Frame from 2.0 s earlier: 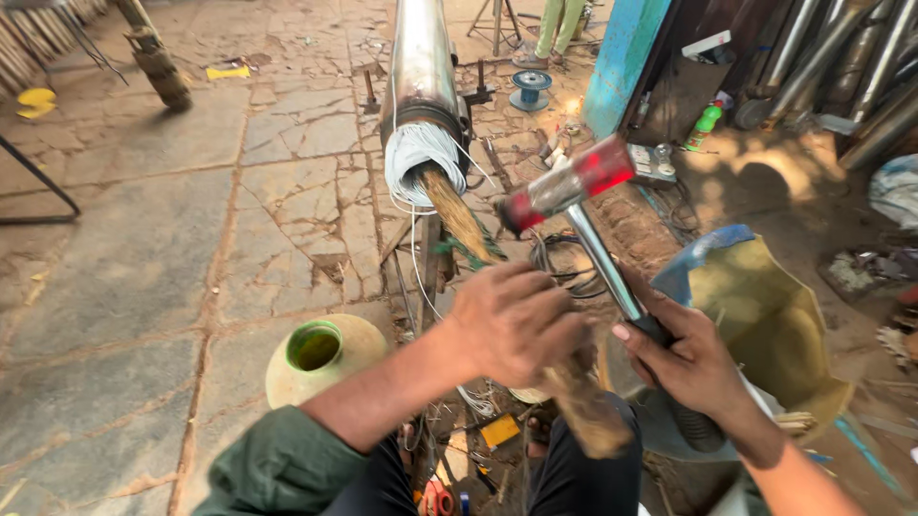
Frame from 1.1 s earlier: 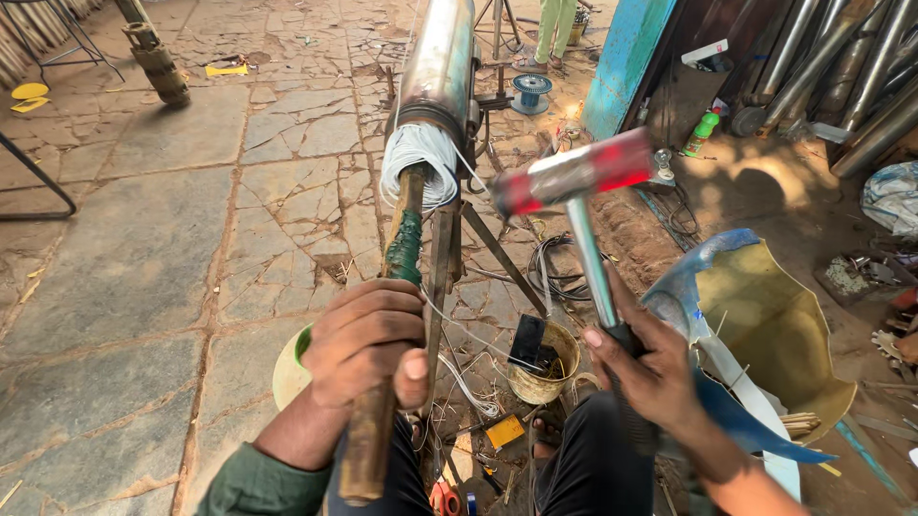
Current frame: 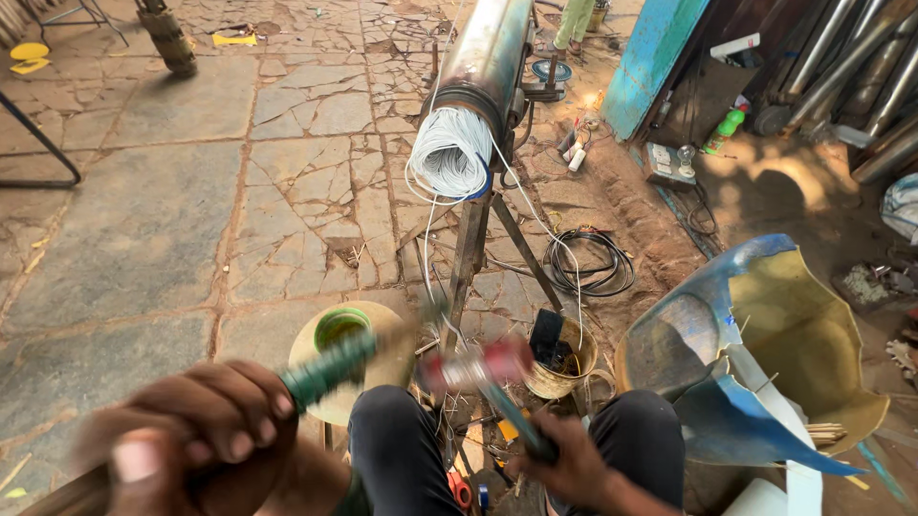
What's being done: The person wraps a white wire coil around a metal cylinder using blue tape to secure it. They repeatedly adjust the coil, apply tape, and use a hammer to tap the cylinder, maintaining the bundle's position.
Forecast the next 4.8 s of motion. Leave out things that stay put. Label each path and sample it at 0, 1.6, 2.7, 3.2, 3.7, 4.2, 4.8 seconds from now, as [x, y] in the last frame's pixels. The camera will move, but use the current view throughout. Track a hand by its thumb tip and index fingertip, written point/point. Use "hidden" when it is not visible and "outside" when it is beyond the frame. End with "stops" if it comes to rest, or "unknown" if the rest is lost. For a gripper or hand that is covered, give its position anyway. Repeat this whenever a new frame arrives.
red-headed mallet with steel handle: [495, 394] [551, 368] stops
roll of blue tape: hidden hidden [515, 340] [520, 345] [518, 358] [513, 380] [517, 353]
left hand: [211, 429]/[228, 434] [421, 258]/[410, 240] [511, 357]/[508, 353] [516, 359]/[516, 348] [518, 365]/[518, 353] [495, 356]/[506, 367] [517, 363]/[514, 353]
right hand: [505, 468]/[522, 441] [475, 467]/[484, 466] [525, 361]/[530, 327] [529, 359]/[530, 326] [530, 353]/[534, 346] [536, 371]/[532, 360] [533, 357]/[536, 358]

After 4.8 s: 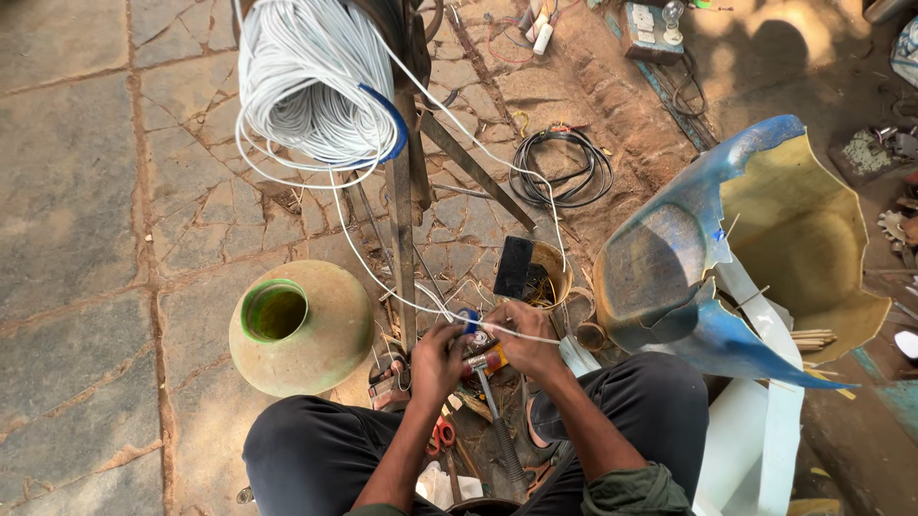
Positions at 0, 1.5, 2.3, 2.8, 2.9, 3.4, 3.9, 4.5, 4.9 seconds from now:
roll of blue tape: [469, 324] [449, 344] [460, 114] [454, 131] stops
strip of blue tape: hidden hidden [434, 308] [430, 311] [433, 318] [472, 336] [524, 305] [507, 286] [491, 266]
left hand: [469, 337]/[466, 326] [450, 333]/[447, 334] [444, 310]/[441, 313] [442, 319]/[438, 321] [443, 329]/[438, 329] [476, 352]/[472, 337] [447, 353]/[440, 347] [428, 267]/[423, 259] [401, 206]/[390, 192]
right hand: [486, 328]/[490, 327] [454, 338]/[457, 356] [465, 129]/[476, 114] [462, 275]/[469, 289] [465, 328]/[477, 333] [474, 330]/[474, 330] [526, 311]/[525, 305] [509, 371]/[508, 362] [512, 349]/[526, 329]

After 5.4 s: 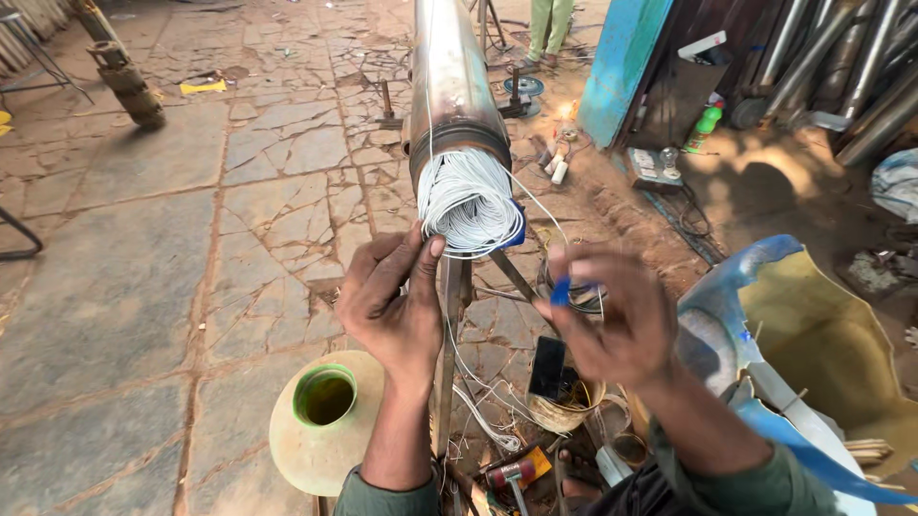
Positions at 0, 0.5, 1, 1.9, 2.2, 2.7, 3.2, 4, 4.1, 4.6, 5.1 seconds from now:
strip of blue tape: [561, 291] [564, 224] [559, 226] [573, 221] [582, 227] [601, 225] [598, 215] [588, 227] [590, 229] [588, 241] [586, 243]
left hand: [432, 240]/[414, 226] [449, 240]/[426, 223] [445, 243]/[427, 217] [520, 236]/[500, 177] [533, 252]/[516, 174] [540, 248]/[526, 174] [519, 260]/[511, 243] [514, 267]/[513, 250] [509, 263]/[490, 249] [469, 232]/[456, 202] [472, 254]/[453, 236]
right hand: [546, 304]/[580, 266] [509, 238]/[584, 207] [511, 230]/[576, 214] [520, 233]/[588, 207] [531, 231]/[604, 206] [552, 235]/[622, 209] [544, 233]/[615, 202] [532, 236]/[607, 215] [533, 232]/[610, 214] [540, 226]/[608, 223] [543, 224]/[605, 224]

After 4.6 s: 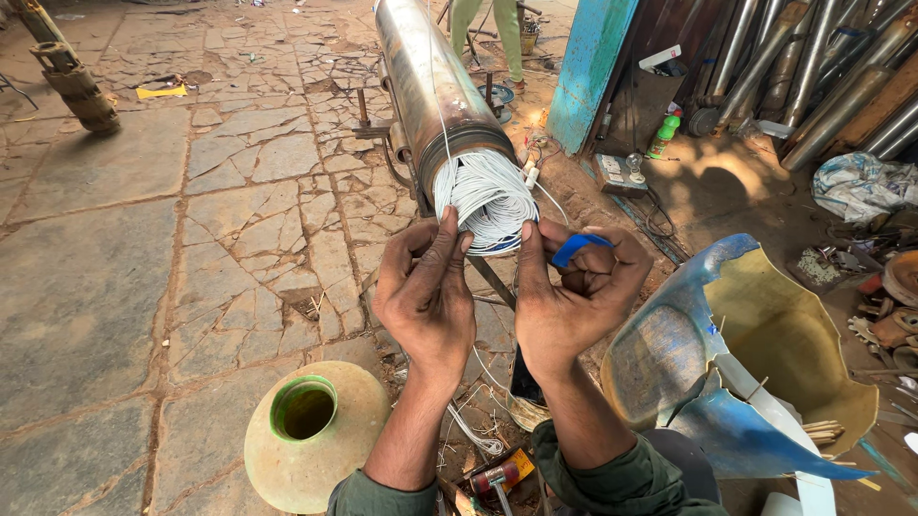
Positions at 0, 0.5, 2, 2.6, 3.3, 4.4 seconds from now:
left hand: [463, 238]/[451, 209] [464, 260]/[444, 244] [459, 259]/[447, 250] [454, 264]/[433, 234] [449, 245]/[449, 217] [459, 258]/[455, 252]

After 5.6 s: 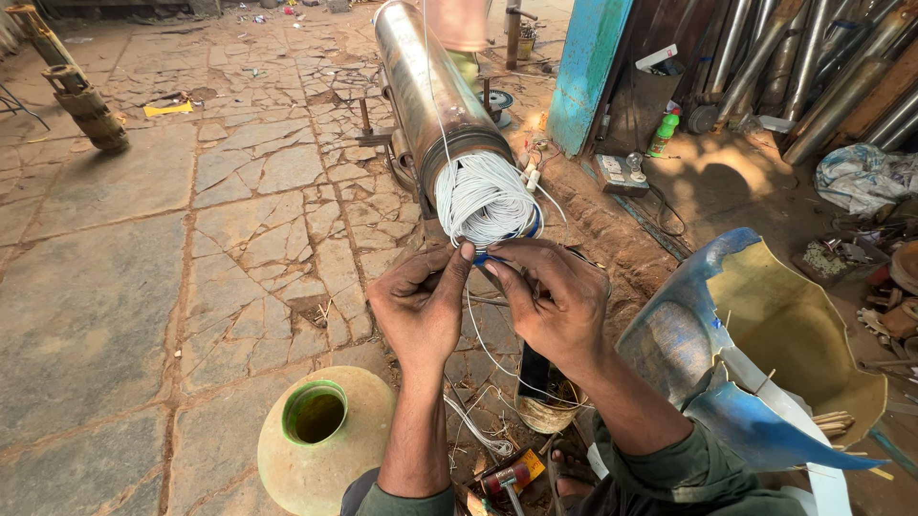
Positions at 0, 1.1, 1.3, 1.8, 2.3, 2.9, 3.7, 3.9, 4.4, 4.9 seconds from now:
strip of blue tape: [483, 257] [490, 268] [496, 260] [487, 257] [485, 259] [485, 231] [489, 258] [488, 253] [488, 255] [487, 260]
left hand: [465, 250]/[459, 244] [467, 249]/[462, 250] [468, 250]/[463, 249] [466, 249]/[461, 249] [463, 251]/[458, 250] [465, 251]/[461, 253] [471, 255]/[467, 264] [467, 252]/[463, 256] [487, 273]/[474, 262] [486, 277]/[475, 277]
right hand: [494, 266]/[499, 249] [496, 257]/[518, 250] [501, 252]/[518, 248] [506, 270]/[506, 256] [476, 299]/[485, 282] [488, 266]/[486, 241] [499, 276]/[497, 249] [503, 264]/[493, 249] [498, 263]/[487, 250] [491, 268]/[483, 253]

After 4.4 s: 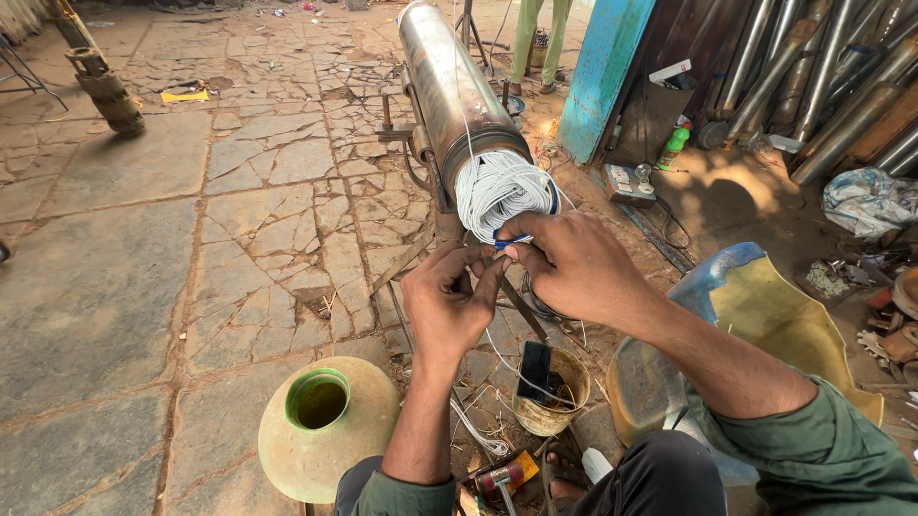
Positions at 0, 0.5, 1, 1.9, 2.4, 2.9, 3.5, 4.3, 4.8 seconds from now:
strip of blue tape: [503, 242] [502, 247] [500, 249] [510, 242] [509, 245] [522, 243] [524, 242] [516, 249] [517, 247]
left hand: [502, 260]/[490, 248] [500, 264]/[489, 263] [506, 260]/[498, 260] [503, 244]/[502, 256] [507, 263]/[508, 230] [505, 263]/[518, 238] [497, 273]/[507, 233] [492, 265]/[500, 233] [506, 264]/[507, 236]
right hand: [512, 251]/[503, 238] [507, 254]/[499, 240] [521, 255]/[506, 240] [528, 250]/[512, 227] [528, 252]/[518, 228] [543, 248]/[526, 233] [536, 253]/[533, 235] stops

